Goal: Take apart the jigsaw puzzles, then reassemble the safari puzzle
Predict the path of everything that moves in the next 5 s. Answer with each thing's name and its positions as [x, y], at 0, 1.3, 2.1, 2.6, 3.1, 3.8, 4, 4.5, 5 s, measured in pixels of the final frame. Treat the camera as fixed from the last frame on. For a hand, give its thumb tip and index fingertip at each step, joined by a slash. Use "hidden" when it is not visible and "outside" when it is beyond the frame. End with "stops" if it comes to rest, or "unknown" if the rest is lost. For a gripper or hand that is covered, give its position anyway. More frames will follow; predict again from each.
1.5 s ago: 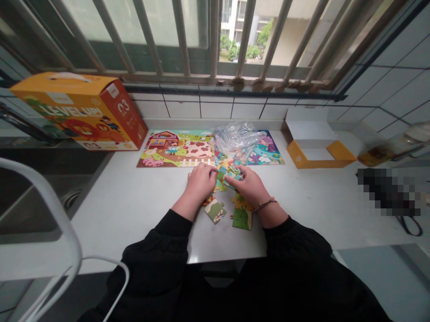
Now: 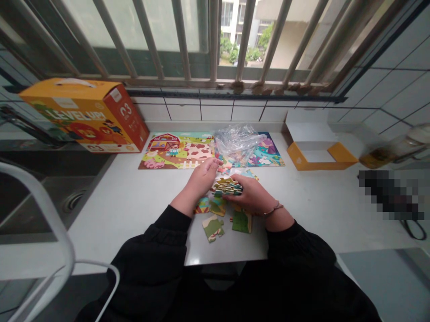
stack of safari puzzle pieces: [226, 186] [227, 193] [232, 180] [230, 181] [257, 162] [247, 175] [245, 176] [244, 170] [240, 172]
blue and beige puzzle piece: hidden hidden hidden hidden [225, 192] [220, 183] [218, 177] [218, 175] hidden
left hand: [218, 162]/[223, 165] [232, 177]/[226, 166] [224, 163]/[228, 173] [231, 191]/[228, 177] [216, 202]/[216, 180] [219, 189]/[218, 178] [214, 181]/[215, 172] [214, 177]/[215, 169] unknown
right hand: [224, 196]/[228, 189] [226, 206]/[222, 191] [227, 191]/[231, 182] [227, 190]/[232, 180] [247, 167]/[256, 164] [240, 183]/[249, 175] [241, 184]/[249, 176] [238, 179]/[245, 169] [235, 181]/[244, 167]

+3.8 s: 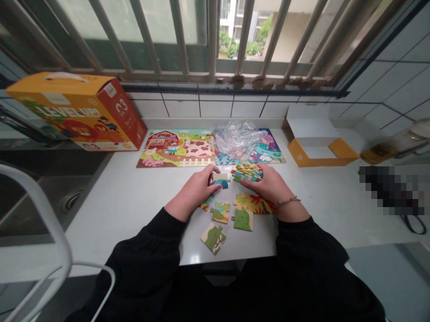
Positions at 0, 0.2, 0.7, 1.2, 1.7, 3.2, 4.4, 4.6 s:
stack of safari puzzle pieces: [247, 173] [246, 173] [245, 168] [241, 170] [259, 161] [235, 178] [251, 164] [244, 171]
green, blue and yellow puzzle piece: [220, 213] [220, 213] [220, 213] [220, 213] [220, 213] [220, 213] [222, 201] [222, 193]
left hand: [219, 187]/[218, 176] [215, 179]/[215, 170] [214, 175]/[215, 167] unknown
right hand: [241, 181]/[250, 172] [241, 181]/[250, 174] [239, 177]/[245, 166] [236, 179]/[245, 165] [250, 165]/[257, 157] [233, 191]/[236, 176] [241, 173]/[247, 164] [236, 183]/[238, 173]

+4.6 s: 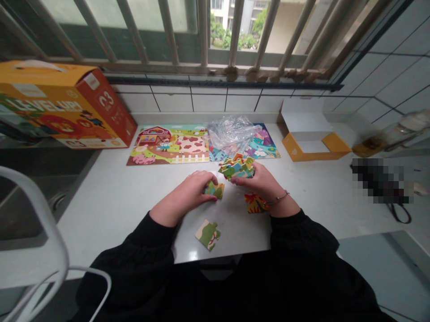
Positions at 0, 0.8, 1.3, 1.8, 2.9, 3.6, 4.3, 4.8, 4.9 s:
stack of safari puzzle pieces: [237, 167] [240, 165] [316, 132] [301, 142] stops
teal and orange puzzle piece: [197, 201] [197, 201] [197, 201] [197, 201] [194, 193] [200, 193] stops
light blue puzzle piece: hidden hidden [233, 163] [233, 163] [258, 175] [255, 196] [245, 200] [235, 210] [223, 220]
left hand: [215, 200]/[215, 188] [210, 178]/[213, 167] [201, 177]/[199, 178] [202, 177]/[200, 179] [197, 198]/[198, 191] [202, 199]/[203, 187] stops
right hand: [230, 180]/[232, 168] [235, 174]/[240, 162] [306, 141]/[322, 135] [291, 133]/[299, 139] [262, 182]/[261, 170] [257, 204]/[258, 199] [249, 210]/[250, 204] [241, 221]/[239, 207] [231, 231]/[226, 220]

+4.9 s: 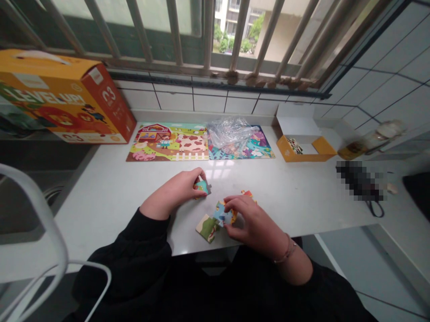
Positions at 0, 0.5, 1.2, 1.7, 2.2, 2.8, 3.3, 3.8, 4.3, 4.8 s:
teal and orange puzzle piece: [202, 187] [202, 187] [202, 187] [202, 187] [210, 185] [221, 185] [271, 156] hidden hidden hidden
light blue puzzle piece: [223, 214] [199, 231] [244, 199] [246, 198] [246, 192] hidden hidden hidden hidden hidden
orange tiger-striped puzzle piece: [247, 195] [247, 195] [252, 199] [255, 201] [245, 195] [230, 187] [287, 159] hidden hidden hidden
clear plastic bag: [229, 135] [229, 135] [229, 135] [229, 135] [229, 135] [229, 135] [229, 135] [229, 135] [229, 135] [311, 96]
left hand: [203, 195]/[204, 184] [203, 194]/[204, 183] [203, 195]/[204, 184] [204, 195]/[204, 184] [212, 191]/[212, 183] [231, 190]/[226, 180] [233, 182]/[230, 178] [234, 187]/[229, 191] [232, 183]/[225, 188] [216, 170]/[212, 174]
right hand: [230, 224]/[226, 214] [205, 238]/[202, 230] [245, 207]/[246, 199] [250, 204]/[251, 196] [250, 199]/[247, 195] [227, 196]/[229, 179] [278, 162]/[282, 158] [300, 136]/[302, 140] [231, 148]/[230, 144] [285, 134]/[298, 119]

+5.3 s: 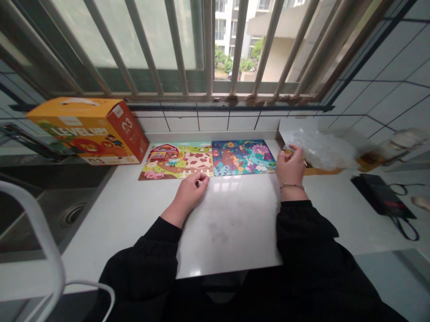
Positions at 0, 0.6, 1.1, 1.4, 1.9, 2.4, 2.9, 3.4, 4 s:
left hand: [208, 179]/[207, 183] [214, 184]/[216, 177] stops
right hand: [281, 155]/[289, 147] [272, 161]/[280, 156] [276, 161]/[279, 158] [277, 159]/[279, 155] [275, 162]/[276, 159] [273, 157]/[278, 154] [275, 156]/[278, 156] [275, 150]/[270, 151] [251, 161]/[255, 155]

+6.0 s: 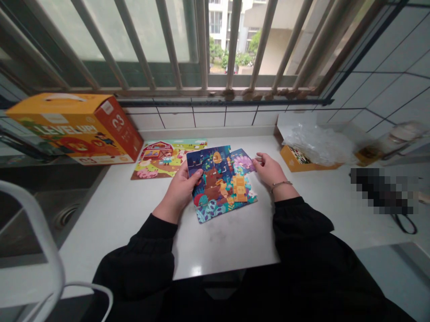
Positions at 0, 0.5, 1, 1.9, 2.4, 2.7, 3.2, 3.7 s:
dark blue jigsaw puzzle: [221, 182] [224, 188] [228, 189] [229, 193] [231, 193] [233, 198] [232, 199] [233, 205]
left hand: [204, 171]/[201, 161] [207, 173]/[202, 166] [210, 173]/[204, 164] [207, 163]/[207, 166] [220, 185]/[211, 167] [224, 192]/[217, 169] [223, 191]/[217, 167] [223, 190]/[222, 170]
right hand: [253, 162]/[255, 156] [241, 166]/[244, 159] [241, 164]/[249, 156] [232, 166]/[231, 166] [236, 167]/[240, 157] [234, 167]/[237, 159] [230, 173]/[231, 164] [227, 171]/[225, 166]

